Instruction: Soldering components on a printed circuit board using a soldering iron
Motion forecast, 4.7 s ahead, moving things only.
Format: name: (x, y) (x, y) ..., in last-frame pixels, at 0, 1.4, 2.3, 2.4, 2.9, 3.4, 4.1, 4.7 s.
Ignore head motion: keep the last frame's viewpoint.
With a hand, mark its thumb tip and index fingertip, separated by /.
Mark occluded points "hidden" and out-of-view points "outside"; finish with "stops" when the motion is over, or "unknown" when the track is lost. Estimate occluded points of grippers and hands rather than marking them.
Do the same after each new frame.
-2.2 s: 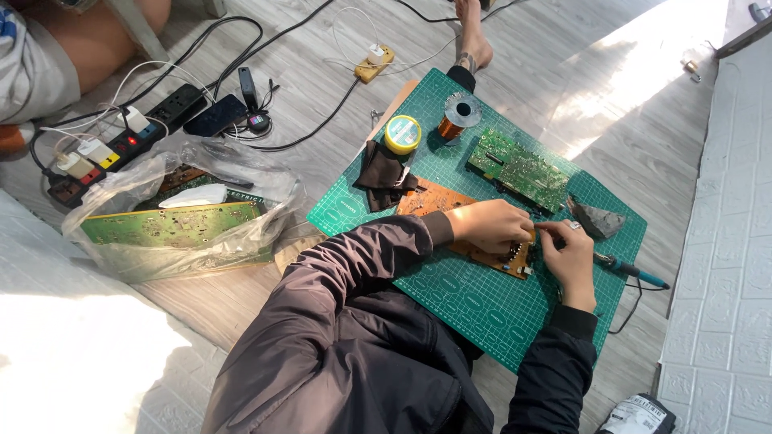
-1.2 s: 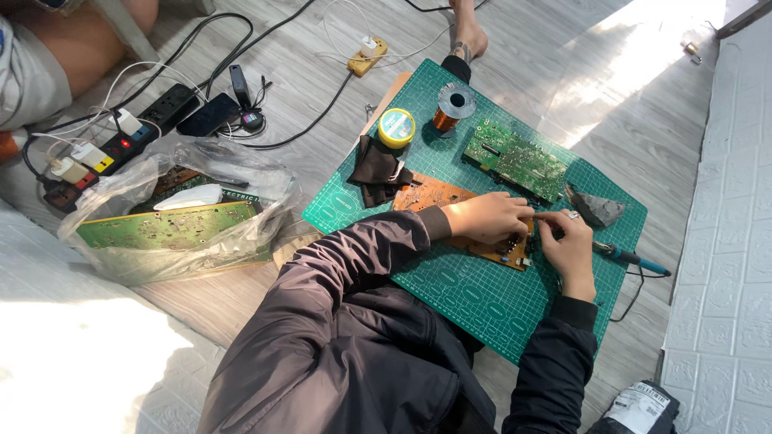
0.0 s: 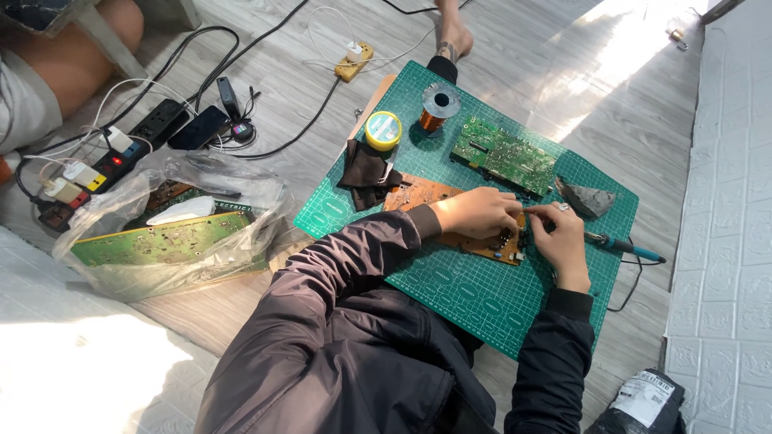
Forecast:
left hand: (501, 227)/(509, 229) (504, 224)/(508, 226) (499, 229)/(501, 226) (504, 227)/(504, 226) (501, 226)/(511, 227) (506, 225)/(520, 231) (513, 223)/(518, 232) (518, 226)/(527, 229)

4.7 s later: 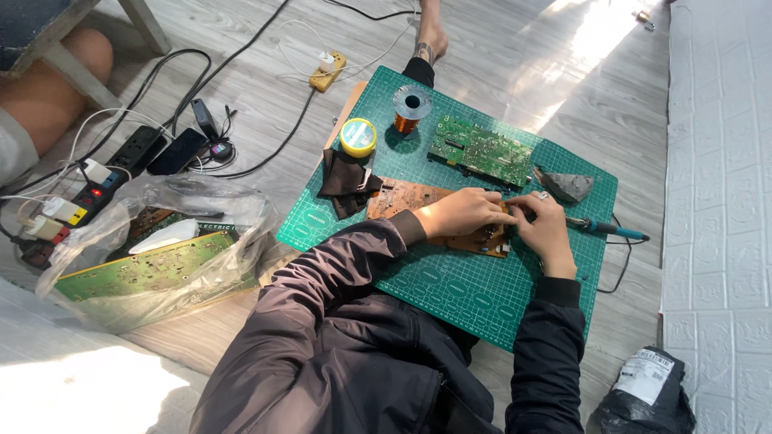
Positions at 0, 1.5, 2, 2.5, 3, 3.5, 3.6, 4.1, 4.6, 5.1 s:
left hand: (500, 218)/(509, 221) (485, 189)/(511, 177) (492, 199)/(507, 198) (484, 216)/(495, 209) (484, 212)/(491, 209) (489, 211)/(491, 208) (490, 211)/(491, 209) (488, 212)/(489, 211) (487, 215)/(483, 210) (487, 212)/(481, 212)
right hand: (514, 208)/(507, 203) (518, 202)/(516, 200) (521, 200)/(518, 198) (517, 200)/(515, 197) (514, 201)/(513, 199) (499, 216)/(502, 213) stops

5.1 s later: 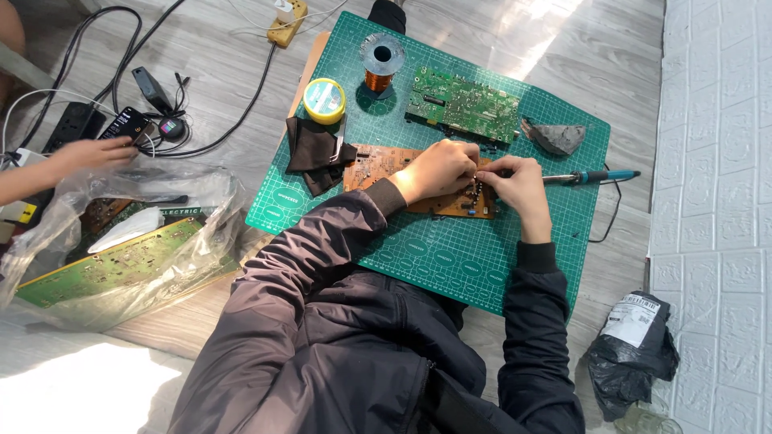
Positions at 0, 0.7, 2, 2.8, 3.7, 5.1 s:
left hand: (470, 178)/(464, 179) (471, 178)/(467, 178) (472, 180)/(467, 177) (437, 273)/(433, 274) (454, 149)/(452, 149) (465, 189)/(460, 175)

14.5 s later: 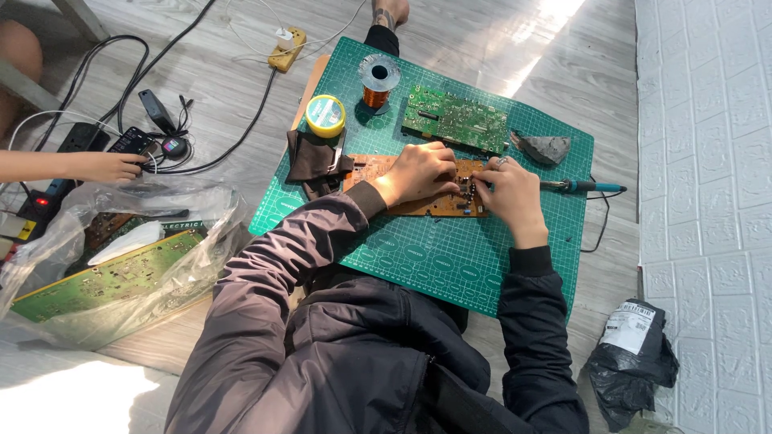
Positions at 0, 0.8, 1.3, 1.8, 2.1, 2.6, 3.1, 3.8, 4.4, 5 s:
left hand: (458, 188)/(448, 176) (456, 187)/(449, 176) (458, 189)/(446, 178) (458, 193)/(447, 181) (458, 193)/(446, 180) (458, 193)/(446, 181) (452, 222)/(448, 178) (452, 211)/(450, 172) stops
right hand: (476, 179)/(479, 179) (477, 182)/(476, 174) (476, 184)/(476, 181) (475, 187)/(475, 184) (471, 188)/(471, 182) (469, 190)/(465, 176) (456, 228)/(458, 179) (453, 220)/(462, 178) stops

